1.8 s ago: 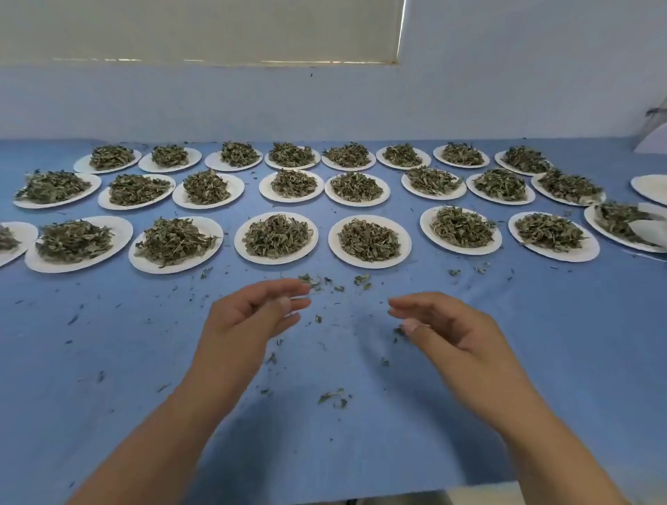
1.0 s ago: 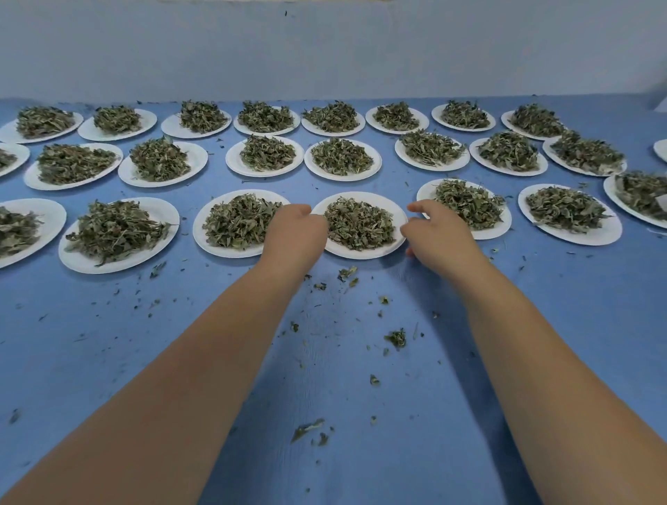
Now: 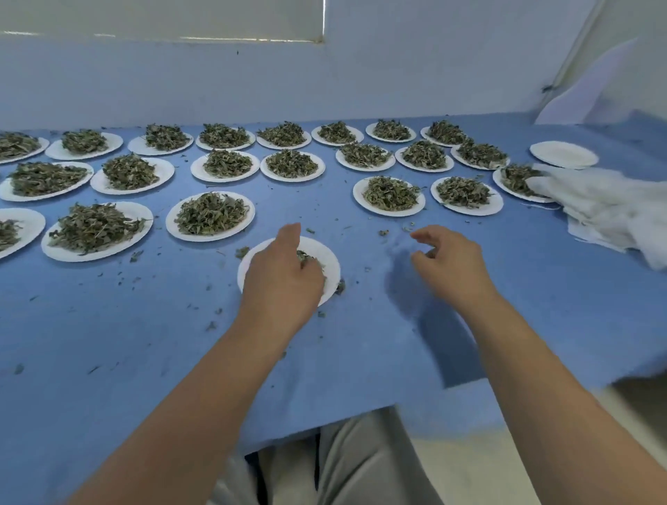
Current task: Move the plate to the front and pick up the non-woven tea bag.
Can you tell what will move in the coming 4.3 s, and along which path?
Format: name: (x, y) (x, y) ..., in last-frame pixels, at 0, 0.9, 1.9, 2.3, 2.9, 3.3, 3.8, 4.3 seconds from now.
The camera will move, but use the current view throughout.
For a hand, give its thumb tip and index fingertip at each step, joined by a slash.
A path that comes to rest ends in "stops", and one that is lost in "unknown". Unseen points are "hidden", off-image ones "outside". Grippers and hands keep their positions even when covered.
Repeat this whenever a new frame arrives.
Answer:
white non-woven tea bag: hidden hidden (237, 185) (212, 241) (150, 238) (163, 281) (125, 242) (118, 249)
left hand: (301, 259)/(297, 218) (491, 233)/(495, 197) (219, 172)/(194, 171) (236, 253)/(208, 184) (142, 230)/(140, 200) (132, 266)/(158, 245) (84, 244)/(85, 251) (116, 245)/(113, 246)
right hand: (421, 252)/(411, 233) (553, 207)/(540, 204) (276, 219)/(283, 204) (200, 213)/(211, 228) (181, 234)/(181, 234) (176, 232)/(172, 220) (168, 206)/(149, 190) (141, 233)/(111, 246)

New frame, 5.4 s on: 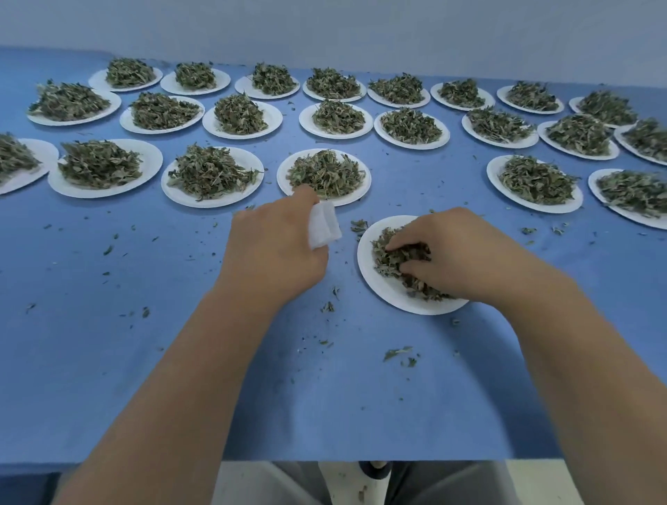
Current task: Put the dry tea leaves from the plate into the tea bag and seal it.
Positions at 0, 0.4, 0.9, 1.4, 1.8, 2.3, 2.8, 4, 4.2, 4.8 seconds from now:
white non-woven tea bag: (323, 225) (358, 221) (378, 227) (363, 222) (370, 227) (380, 226) (385, 232) (388, 225) (388, 223) (380, 226)
heap of dry tea leaves: (406, 264) (413, 259) (414, 271) (410, 263) (404, 253) (402, 266) (402, 270) (415, 233) (416, 234) (408, 242)
left hand: (319, 241)/(314, 211) (350, 231)/(346, 213) (371, 228)/(368, 220) (356, 215)/(350, 215) (366, 215)/(356, 220) (366, 238)/(369, 229) (377, 242)/(379, 227) (383, 235)/(376, 226) (385, 241)/(377, 225) (386, 229)/(378, 222)
right hand: (401, 264)/(382, 246) (401, 227)/(407, 205) (397, 239)/(390, 218) (422, 252)/(419, 227) (421, 229)/(417, 226) (395, 223)/(389, 222) (400, 225)/(403, 214) (397, 225)/(403, 218) (420, 225)/(411, 205) (409, 235)/(408, 215)

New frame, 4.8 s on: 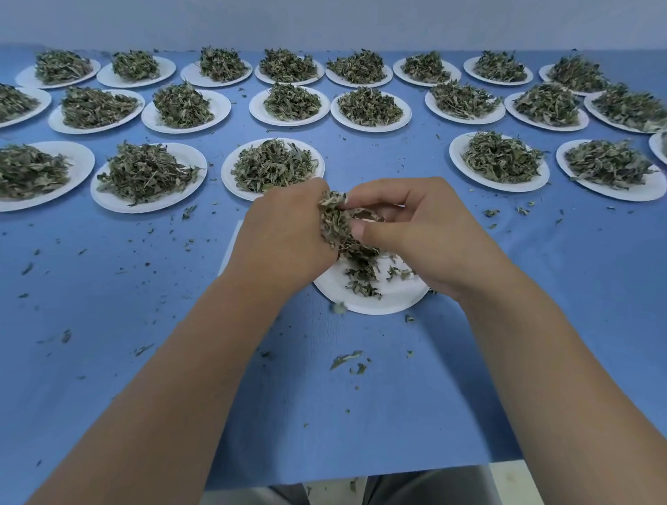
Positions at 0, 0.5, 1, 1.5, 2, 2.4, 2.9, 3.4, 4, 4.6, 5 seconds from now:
white non-woven tea bag: (325, 221) (330, 221) (324, 199) (348, 183) (345, 183) (339, 190) (337, 191) (318, 196) (323, 200) (321, 202) (306, 198)
heap of dry tea leaves: (352, 237) (360, 245) (363, 245) (362, 257) stops
left hand: (331, 224)/(323, 216) (343, 233)/(337, 204) (321, 208)/(315, 161) (340, 204)/(343, 193) (335, 198)/(332, 190) (324, 198)/(319, 197) (335, 191)/(315, 196) (321, 194)/(319, 172) (300, 200)/(320, 173) (290, 200)/(312, 175) (276, 199)/(295, 179)
right hand: (350, 231)/(343, 209) (335, 224)/(340, 195) (357, 192)/(353, 171) (362, 193)/(364, 185) (350, 188)/(357, 184) (349, 197)/(358, 187) (345, 192)/(354, 192) (347, 191)/(350, 194) (380, 190)/(367, 186) (357, 206)/(351, 200) (330, 206)/(332, 197)

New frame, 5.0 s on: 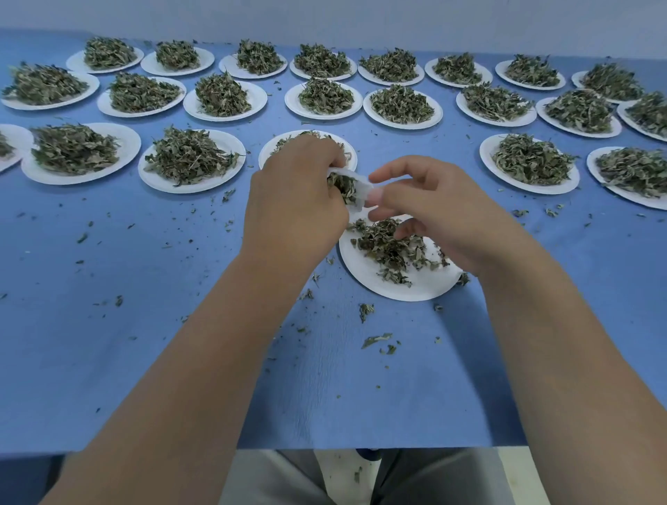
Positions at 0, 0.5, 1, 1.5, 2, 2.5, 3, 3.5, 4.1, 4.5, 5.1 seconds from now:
white non-woven tea bag: (348, 185) (352, 194) (345, 191) (334, 175) (328, 174) (340, 178) (308, 186) (308, 223) (287, 199) (354, 198) (356, 190)
heap of dry tea leaves: (392, 247) (392, 247) (392, 247) (392, 247) (392, 247) (392, 247) (377, 246) (384, 256) (396, 204) (405, 166) (376, 173)
left hand: (320, 185)/(339, 167) (318, 193)/(331, 172) (317, 201)/(331, 171) (358, 203)/(386, 189) (355, 192)/(370, 172) (331, 174)/(342, 178) (308, 187)/(311, 193) (294, 264)/(324, 183) (283, 222)/(284, 193) (341, 223)/(330, 194) (360, 209)/(339, 189)
right hand: (372, 194)/(372, 186) (380, 202)/(382, 208) (402, 204)/(418, 197) (397, 202)/(406, 198) (420, 164)/(418, 156) (413, 151)/(412, 148) (360, 251)/(354, 231) (365, 263)/(361, 248) (406, 198)/(429, 242) (437, 118)/(426, 143) (393, 143)/(378, 142)

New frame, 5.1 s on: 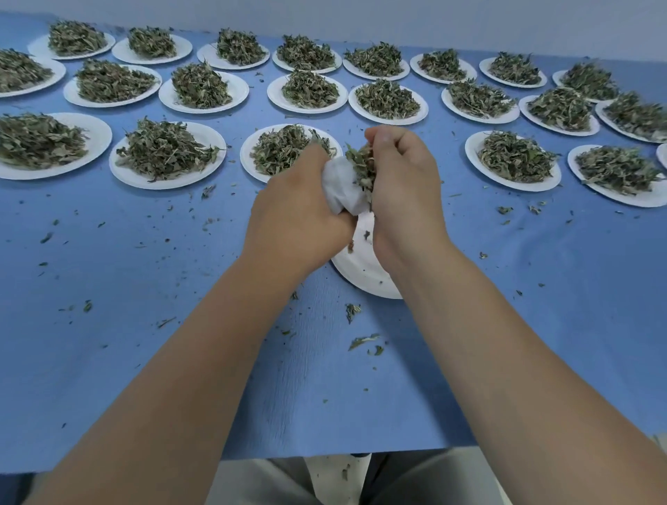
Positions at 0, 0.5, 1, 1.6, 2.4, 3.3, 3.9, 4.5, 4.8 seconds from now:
white non-woven tea bag: (342, 186) (342, 189) (338, 191) (348, 206) (328, 200) (324, 196) (339, 206) (341, 214) (334, 209)
heap of dry tea leaves: (363, 169) (370, 194) (370, 206) (376, 230) (379, 240) (359, 236) (356, 191) (346, 211) (337, 195)
left hand: (347, 206)/(325, 186) (333, 208)/(320, 188) (333, 205)/(323, 188) (344, 207)/(335, 208) (326, 213)/(315, 202) (322, 214)/(310, 209) (343, 221)/(333, 206) (349, 222)/(334, 215) (345, 216)/(325, 213)
right hand: (380, 138)/(364, 137) (379, 132)/(362, 178) (362, 202)/(362, 191) (368, 207)/(352, 201) (400, 238)/(379, 215) (357, 237)/(359, 244) (359, 205)/(360, 181) (353, 212)/(352, 205) (351, 210)/(335, 207)

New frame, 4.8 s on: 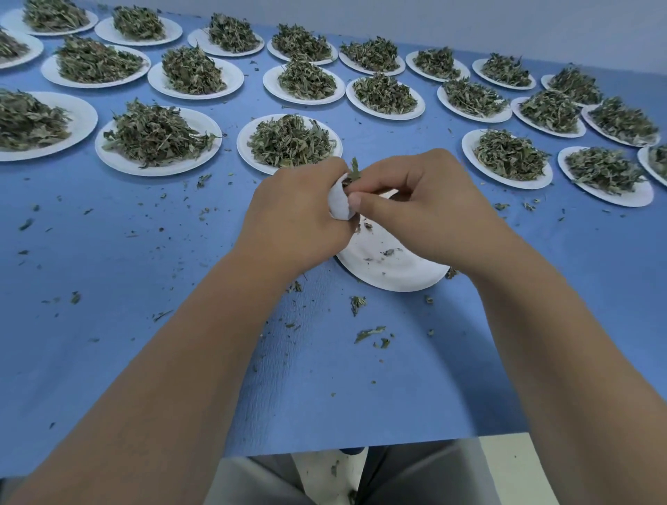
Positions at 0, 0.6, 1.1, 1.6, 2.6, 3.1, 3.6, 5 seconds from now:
white non-woven tea bag: (340, 199) (339, 192) (332, 190) (337, 187) (329, 179) (328, 185) (305, 182) outside
left hand: (350, 207)/(331, 203) (354, 202)/(338, 199) (348, 190)/(339, 183) (358, 193)/(347, 162) (346, 198)/(344, 153) (350, 203)/(343, 153) (326, 218)/(307, 149) outside
right hand: (358, 200)/(343, 197) (397, 196)/(357, 181) (361, 188)/(343, 175) (361, 194)/(353, 187) (349, 203)/(336, 187) (359, 223)/(322, 163) (308, 177)/(312, 101) outside

